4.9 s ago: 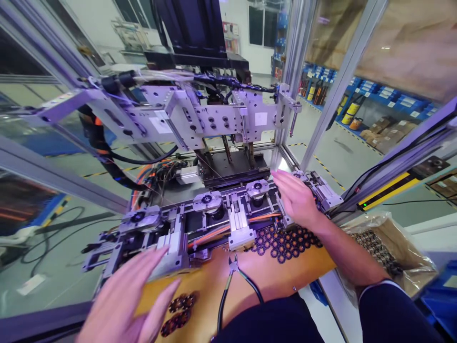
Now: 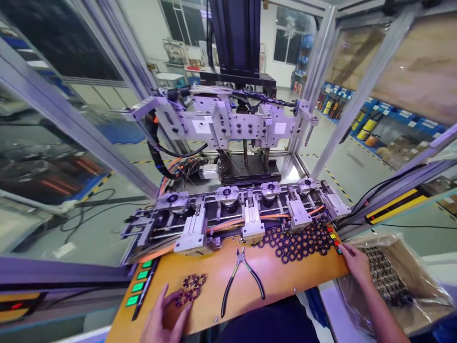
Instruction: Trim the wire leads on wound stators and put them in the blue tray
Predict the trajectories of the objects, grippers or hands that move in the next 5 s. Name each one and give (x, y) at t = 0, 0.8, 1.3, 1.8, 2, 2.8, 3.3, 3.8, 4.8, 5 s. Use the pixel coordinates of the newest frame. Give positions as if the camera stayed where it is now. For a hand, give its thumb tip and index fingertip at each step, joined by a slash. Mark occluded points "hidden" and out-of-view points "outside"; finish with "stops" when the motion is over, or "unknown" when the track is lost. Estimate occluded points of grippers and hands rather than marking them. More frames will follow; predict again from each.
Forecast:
stator wound with red wire: (181, 299) (148, 320) (156, 318) outside outside outside outside outside outside outside
left hand: (187, 303)/(170, 283) (158, 314)/(145, 301) (165, 316)/(133, 317) outside outside outside outside outside outside outside

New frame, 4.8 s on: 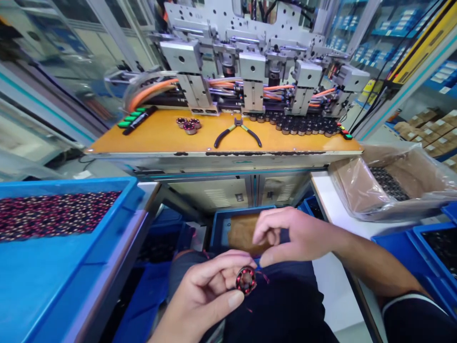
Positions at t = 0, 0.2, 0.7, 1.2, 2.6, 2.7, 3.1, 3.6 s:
stator wound with red wire: (246, 279) (253, 289) (239, 282) (239, 288) (236, 294) (236, 292) (234, 283) (234, 265)
left hand: (247, 294)/(248, 265) (250, 303)/(251, 269) (239, 299)/(241, 277) (236, 307)/(240, 273) (232, 323)/(243, 286) (232, 320)/(243, 284) (244, 296)/(242, 276) (235, 276)/(239, 258)
right hand: (258, 275)/(260, 259) (236, 286)/(245, 277) (242, 274)/(253, 271) (247, 282)/(247, 289) (245, 302)/(248, 291) (246, 300)/(249, 290) (244, 273)/(243, 278) (246, 263)/(246, 269)

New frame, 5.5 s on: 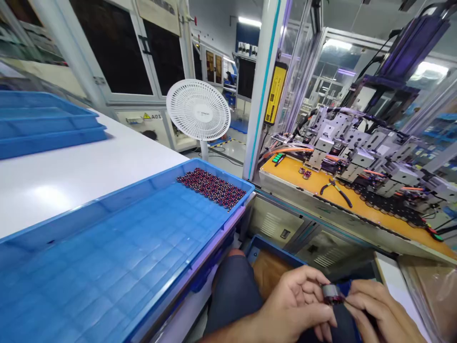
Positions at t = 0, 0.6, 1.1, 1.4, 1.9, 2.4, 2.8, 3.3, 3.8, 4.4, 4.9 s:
stator wound with red wire: (333, 293) outside (345, 301) (333, 304) (346, 283) (357, 288) (354, 290) (362, 285) (361, 287) (347, 286) (338, 292)
left hand: (335, 322)/(328, 289) outside outside/(330, 308) (308, 283)/(322, 290) (347, 297)/(337, 295) (349, 301)/(350, 286) (350, 303)/(350, 289) (332, 286)/(332, 265) (351, 297)/(362, 285) (345, 296)/(357, 292) (331, 300)/(349, 299)
right hand: (350, 304)/(345, 301) outside (366, 320)/(359, 308) (346, 314)/(342, 308) (371, 295)/(364, 295) (374, 293)/(374, 302) (371, 300)/(352, 299) (367, 290)/(367, 282) (379, 309)/(374, 297) (392, 300)/(384, 289) (350, 286)/(357, 303)

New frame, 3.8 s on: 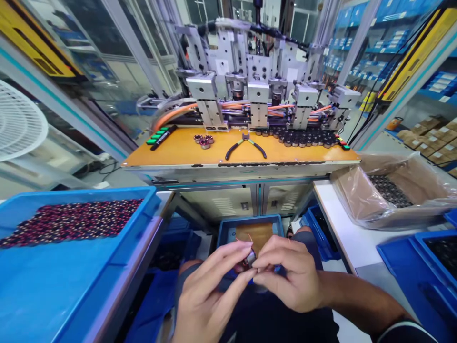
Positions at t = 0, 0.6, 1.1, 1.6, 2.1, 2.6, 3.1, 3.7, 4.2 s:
green and black cutting pliers: (246, 144) (246, 144) (246, 144) (246, 147) (284, 254) (252, 290) (253, 287) (264, 281) (253, 288)
stator wound with red wire: (247, 261) (238, 265) (221, 284) (201, 269) (207, 267) (212, 268) (214, 267) (213, 268) (217, 267)
left hand: (247, 272)/(252, 255) (238, 276)/(245, 268) (217, 295)/(224, 292) (202, 282)/(200, 278) (205, 281)/(203, 279) (209, 282)/(210, 279) (210, 281)/(213, 275) (212, 285)/(180, 289) (211, 285)/(188, 278)
right hand: (255, 284)/(254, 270) (276, 258)/(267, 251) (238, 266)/(251, 276) (241, 165)/(246, 151) (285, 275)/(271, 244) (266, 334)/(241, 279) (261, 332)/(239, 307) (281, 320)/(252, 272) (264, 339)/(240, 282)

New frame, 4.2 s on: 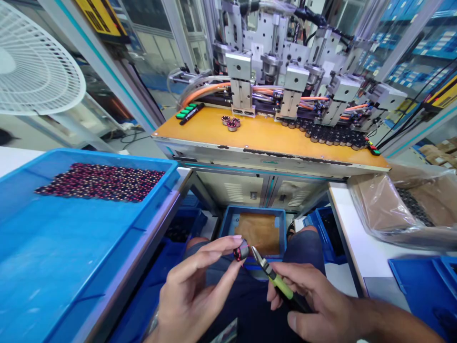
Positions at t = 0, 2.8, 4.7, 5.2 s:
green and black cutting pliers: (276, 278) hidden (275, 132) (275, 132)
stator wound with red wire: (241, 251) (128, 205) hidden hidden
stator wound with red wire: (232, 127) (232, 127) (217, 209) (245, 236)
left hand: (232, 267)/(219, 257) (140, 211)/(136, 199) (224, 217)/(192, 182) (243, 249)/(210, 215)

